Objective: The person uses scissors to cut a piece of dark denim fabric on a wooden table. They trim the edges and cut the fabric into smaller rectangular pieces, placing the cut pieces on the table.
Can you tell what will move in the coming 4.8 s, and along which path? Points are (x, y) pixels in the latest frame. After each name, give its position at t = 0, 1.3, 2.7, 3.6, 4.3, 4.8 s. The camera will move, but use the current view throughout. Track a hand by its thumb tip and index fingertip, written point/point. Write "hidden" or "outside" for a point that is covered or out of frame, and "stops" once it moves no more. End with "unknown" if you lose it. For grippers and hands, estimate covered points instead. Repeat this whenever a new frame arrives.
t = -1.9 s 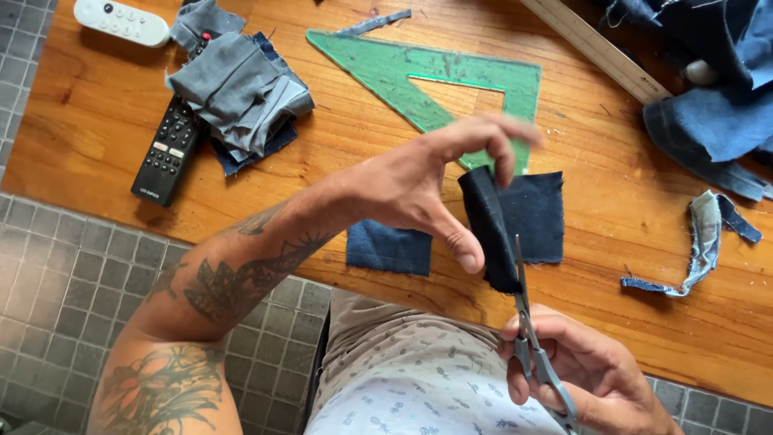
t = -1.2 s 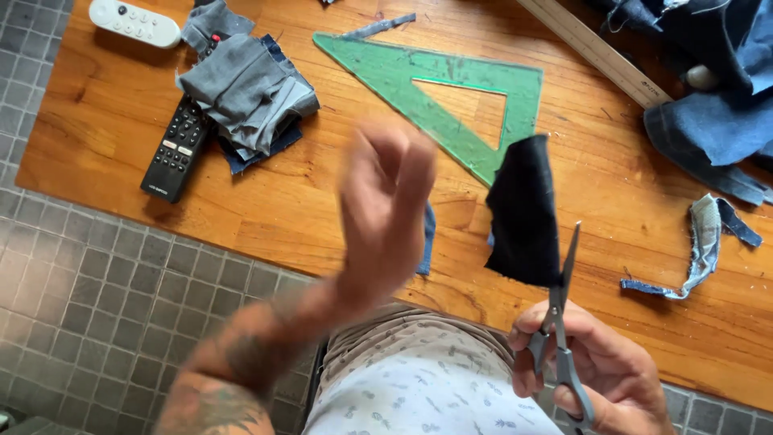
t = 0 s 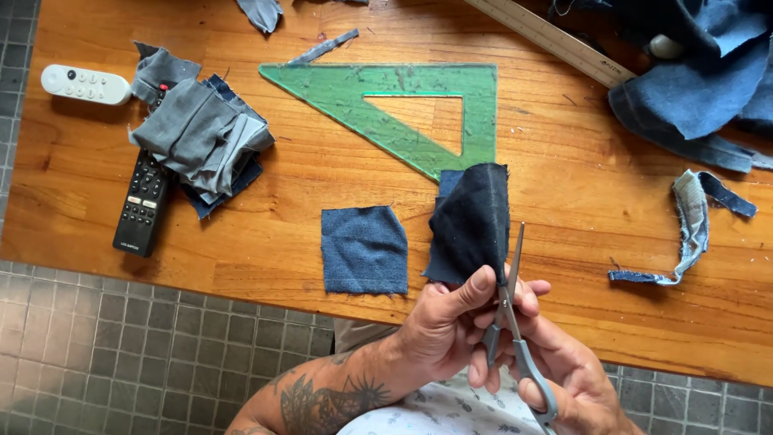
gray-handled scissors: (506, 312) (518, 312) (541, 312) (561, 287) (555, 248) (593, 234)
dark denim piece: (471, 227) (474, 236) (487, 246) (493, 245) (492, 239) (482, 235)
left hand: (489, 275)/(533, 307) (505, 291)/(540, 280) (507, 303)/(535, 282) (514, 314)/(530, 269) (506, 302)/(527, 257) (486, 282)/(517, 255)
right hand: (526, 390)/(482, 313) (530, 399)/(495, 325) (565, 400)/(515, 322) (585, 381)/(533, 300) (573, 337)/(525, 272) (602, 314)/(558, 246)

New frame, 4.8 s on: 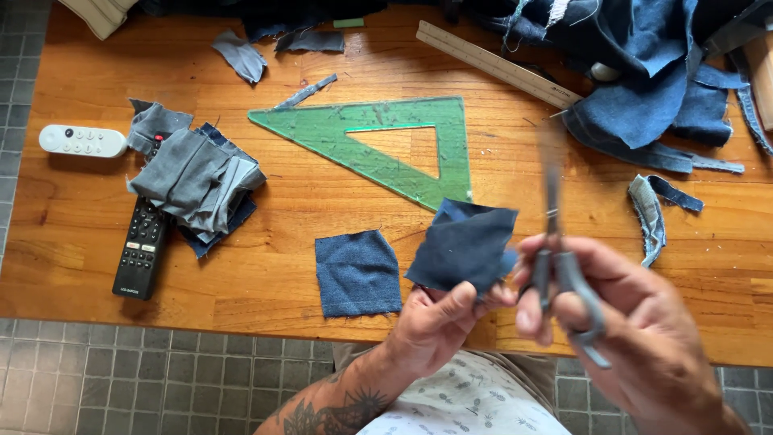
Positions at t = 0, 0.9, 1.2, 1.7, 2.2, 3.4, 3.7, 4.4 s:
gray-handled scissors: (553, 236) (487, 243) (428, 249) (432, 239) (478, 233) (577, 336) (566, 342) (556, 344)
dark denim piece: (463, 248) (353, 238) (349, 231) (352, 239) (392, 244) (466, 263) (477, 275) (480, 289)
blue denim square: (507, 260) (297, 191) stops
left hand: (470, 290)/(496, 263) (303, 229)/(322, 224) (319, 206)/(294, 170) (325, 216)/(305, 198) (366, 206)/(364, 178) (472, 287)/(474, 244) (487, 306)/(493, 257) (492, 319)/(505, 273)
right hand: (567, 303)/(527, 249) (477, 270)/(474, 227) (419, 289)/(413, 251) (426, 272)/(421, 238) (485, 288)/(457, 242) (628, 395)/(568, 357) (615, 392)/(558, 358) (594, 390)/(553, 367)

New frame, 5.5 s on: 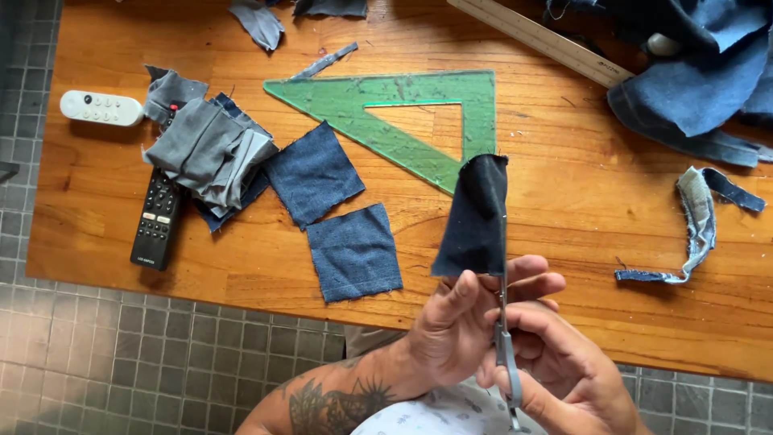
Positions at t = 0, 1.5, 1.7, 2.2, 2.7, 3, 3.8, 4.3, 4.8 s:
gray-handled scissors: (504, 317) (518, 311) (527, 315) (528, 307) (523, 298) (523, 288) (528, 262) (534, 304) (533, 312)
dark denim piece: (476, 222) (489, 232) (493, 241) (486, 239) (475, 236) (471, 239) (467, 233) (511, 251) (481, 273)
left hand: (467, 277)/(538, 267) (503, 283)/(523, 269) (511, 286)/(532, 259) (508, 288)/(487, 285) (495, 286)/(471, 277) (493, 286)/(479, 268) (482, 277)/(481, 245) (437, 290)/(425, 213) (506, 283)/(557, 244)
right hand: (498, 383)/(487, 320) (523, 389)/(503, 314) (535, 396)/(504, 317) (535, 388)/(508, 317) (526, 376)/(507, 309) (530, 359)/(507, 294) (540, 337)/(526, 271) (554, 394)/(518, 319) (554, 408)/(513, 324)

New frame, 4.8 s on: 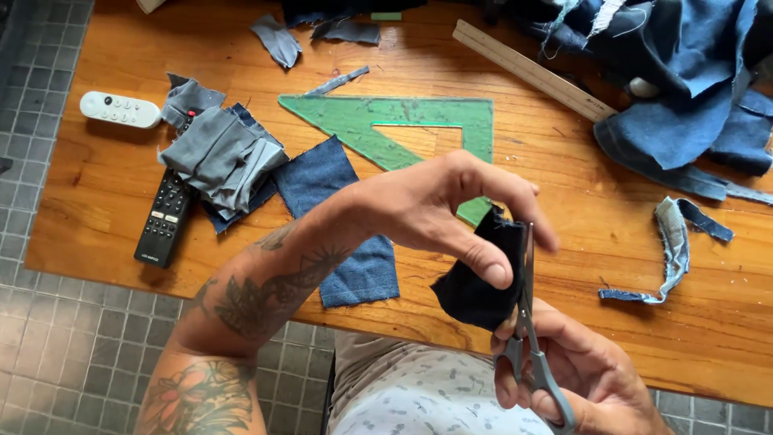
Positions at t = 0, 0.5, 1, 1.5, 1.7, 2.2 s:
gray-handled scissors: (525, 317) (526, 312) (529, 303) (523, 293) (523, 290) (524, 284)
dark denim piece: (481, 275) (490, 261) (487, 260) (490, 252) (491, 253) (484, 254)
left hand: (504, 283)/(550, 252) (512, 271)/(516, 260) (516, 235)/(485, 214) (510, 250)/(480, 188) (516, 254)/(480, 183) (513, 259)/(477, 184)
right hand: (542, 405)/(507, 328) (531, 387)/(503, 321) (529, 373)/(508, 303) (525, 364)/(503, 295) (524, 361)/(502, 289) (532, 354)/(503, 285)

